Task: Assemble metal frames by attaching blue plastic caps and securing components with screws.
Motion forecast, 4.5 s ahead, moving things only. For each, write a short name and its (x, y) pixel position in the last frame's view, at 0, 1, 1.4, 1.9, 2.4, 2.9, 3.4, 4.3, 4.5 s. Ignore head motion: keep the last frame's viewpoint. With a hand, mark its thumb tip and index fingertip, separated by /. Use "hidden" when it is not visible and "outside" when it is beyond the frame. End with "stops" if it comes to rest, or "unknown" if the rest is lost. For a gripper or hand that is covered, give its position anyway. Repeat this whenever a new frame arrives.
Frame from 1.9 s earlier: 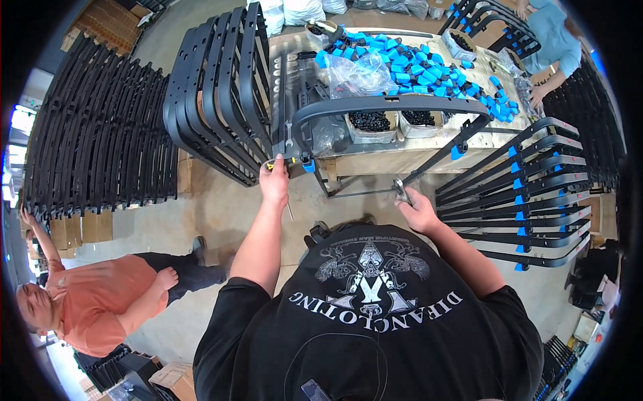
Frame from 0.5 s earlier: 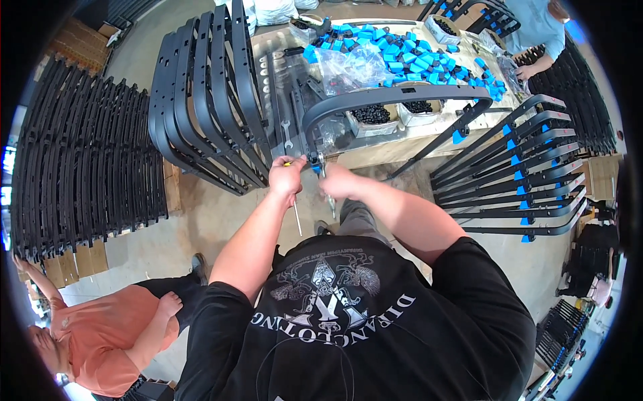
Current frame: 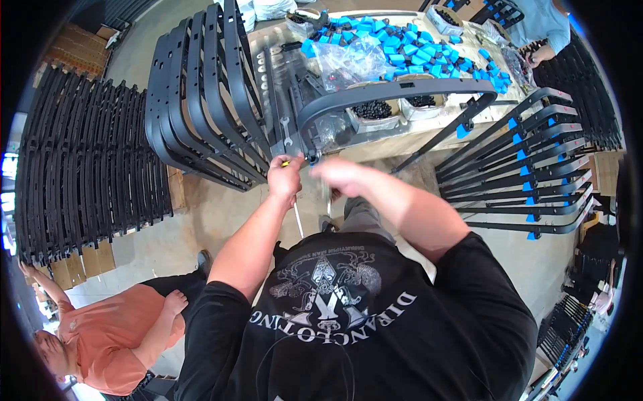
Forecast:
yellow and black T-handle screwdriver: (286, 167) (290, 169) (293, 166) (303, 161) (292, 165) (291, 167) (286, 169) (272, 170) (276, 176)
silver ratchet wrench: (328, 190) (330, 188) (328, 188) (348, 182) (328, 183) (330, 185) (327, 184) (383, 169) (420, 186)
left hand: (302, 152)/(296, 160) (303, 155)/(297, 161) (307, 154)/(296, 159) (313, 152)/(303, 157) (306, 155)/(298, 160) (304, 155)/(297, 161) (300, 157)/(281, 153) (293, 161)/(287, 166) (288, 178)/(285, 178)
right hand: (315, 169)/(317, 173) (316, 176)/(317, 184) (324, 175)/(329, 175) (329, 175)/(331, 179) (326, 178)/(330, 175) (321, 184)/(330, 180) (318, 197)/(323, 187) (375, 181)/(374, 181) (412, 196)/(413, 195)

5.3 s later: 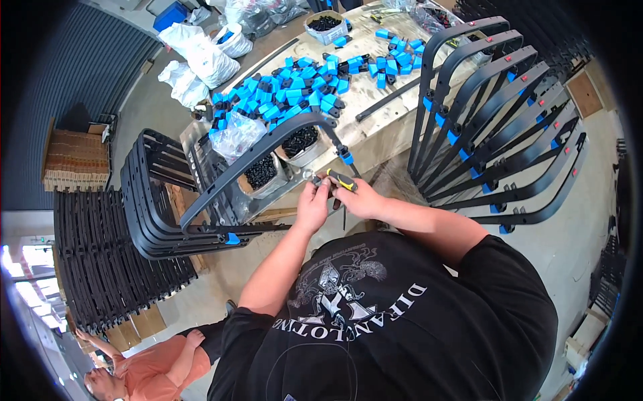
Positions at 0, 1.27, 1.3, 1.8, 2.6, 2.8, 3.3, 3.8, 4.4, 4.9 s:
yellow and black T-handle screwdriver: (341, 182) (364, 141) stops
silver ratchet wrench: (313, 180) (350, 176) (351, 178) (343, 168) (337, 157) (347, 170) (346, 161) (353, 176) (357, 174) (350, 172)
left hand: (325, 182)/(327, 177) (341, 163)/(346, 160) (343, 165)/(346, 161) (350, 160)/(353, 165) (354, 161)/(358, 166) (360, 175)/(357, 173) (352, 160)/(356, 165) (357, 169)/(353, 172) (355, 162)/(353, 168) (360, 173)/(346, 174)
right hand: (337, 190)/(326, 180) (366, 133)/(363, 142) (365, 132)/(363, 141) (364, 134)/(364, 144) (365, 131)/(365, 145) (365, 132)/(367, 144) (355, 141)/(368, 150) (355, 140)/(367, 149) (356, 140)/(367, 145) (362, 158)/(371, 150)

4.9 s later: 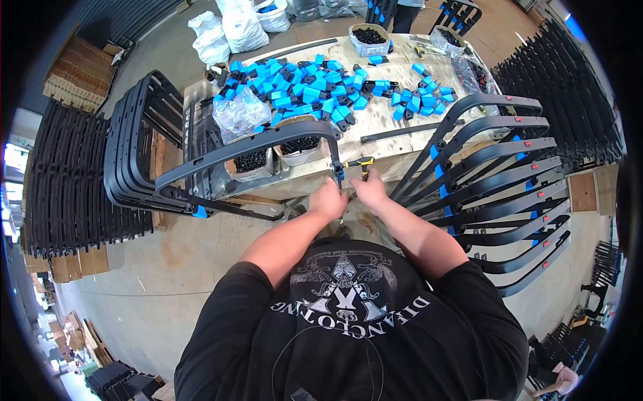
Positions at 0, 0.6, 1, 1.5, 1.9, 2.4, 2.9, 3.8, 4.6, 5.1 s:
black metal frame with blue caps: (246, 146) (246, 146) (246, 146) (246, 146) (246, 146) (255, 156) (256, 159) (255, 166) (270, 158) (271, 159)
yellow and black T-handle screwdriver: (364, 163) (366, 160) (365, 188) (248, 148) stops
silver ratchet wrench: (338, 190) (264, 193) (223, 185) (231, 179) stops
left hand: (345, 193)/(332, 188) (275, 195)/(271, 194) (234, 186)/(230, 183) (251, 181)/(239, 170) (221, 232)/(214, 225) (209, 200)/(200, 201) (210, 210)/(209, 214) (212, 214)/(203, 212) (216, 211)/(209, 197) (217, 206)/(211, 198)
right hand: (353, 180)/(364, 175) (359, 168)/(362, 165) (367, 201)/(366, 192) (259, 171)/(270, 163) (345, 206)/(357, 205) (339, 168)/(358, 166) (334, 177)/(341, 178) (333, 180)/(343, 185) (343, 174)/(356, 166) (345, 180)/(349, 175)

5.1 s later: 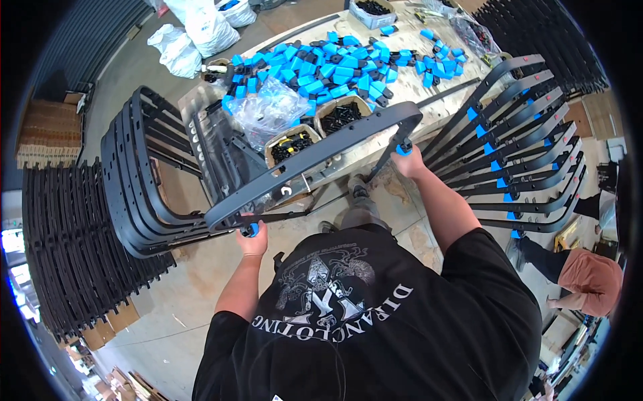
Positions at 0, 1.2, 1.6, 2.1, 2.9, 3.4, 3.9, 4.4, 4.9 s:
black metal frame with blue caps: (316, 153) (299, 167) (299, 167) (299, 167) (299, 167) (299, 167) (299, 167) (299, 167) (308, 192)
red and black plastic button: hidden hidden hidden hidden (260, 137) (268, 168) (278, 169) (278, 171) (288, 214)
left hand: (262, 222)/(252, 215) (194, 177)/(193, 169) (263, 124)/(264, 121) (272, 127)/(271, 122) (263, 151)/(255, 134) (273, 180)/(266, 169) (277, 186)/(274, 170) (284, 188)/(275, 170) (292, 215)/(281, 199)
right hand: (392, 156)/(394, 150) (271, 95)/(273, 91) (276, 85)/(278, 83) (265, 99)/(264, 98) (271, 77)/(271, 68) (268, 79)/(270, 72) (272, 86)/(275, 79) (276, 85)/(280, 78) (286, 124)/(288, 121)

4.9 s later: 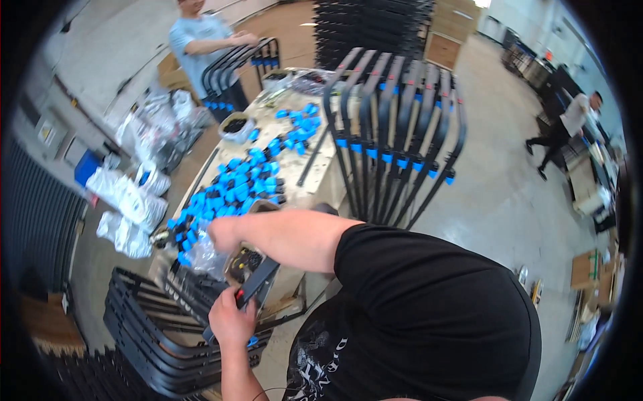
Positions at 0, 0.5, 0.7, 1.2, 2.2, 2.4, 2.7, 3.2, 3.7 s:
black metal frame with blue caps: (256, 281) (301, 279) (357, 264) (424, 210) (472, 135) (465, 125) (452, 116) (462, 109) (462, 113)
red and black plastic button: (239, 294) (326, 260) (358, 246) (418, 215) (469, 146) (462, 134) (450, 124) (467, 112) (464, 104)
clear plastic parts bag: (206, 255) (212, 241) hidden hidden (209, 246) stops
left hand: (253, 299)/(238, 292) (248, 331)/(240, 329) (271, 319)/(265, 319) (386, 242)/(374, 242) (466, 174)/(466, 178) (473, 162)/(472, 167) (471, 152)/(468, 155) (466, 161)/(455, 156) (465, 159)/(453, 154)
right hand: (221, 247)/(222, 245) (287, 254)/(281, 243) (407, 240)/(405, 230) (457, 186)/(452, 195) (482, 100)/(480, 106) (466, 88)/(463, 94) (450, 79)/(446, 84) (458, 112)/(453, 115) (476, 201)/(478, 202)

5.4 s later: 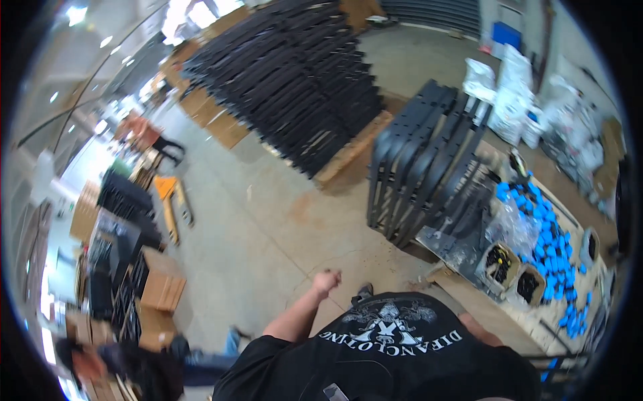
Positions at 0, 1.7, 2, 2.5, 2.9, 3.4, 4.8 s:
bare black metal frame: (402, 115) (318, 202) (339, 232) (372, 303) (472, 324) (514, 303) (528, 286)
left hand: (339, 272)/(338, 277) (339, 254)/(351, 268) (374, 283)/(376, 286) (281, 267)/(284, 275) (400, 257)/(393, 270) (475, 243)/(463, 251) (503, 238)/(502, 227)
right hand: (452, 324)/(453, 322) (435, 315)/(440, 313) (394, 294)/(397, 278) (435, 314)/(444, 307) (511, 354)/(521, 351) (539, 337)/(547, 334) (512, 341)/(519, 344)

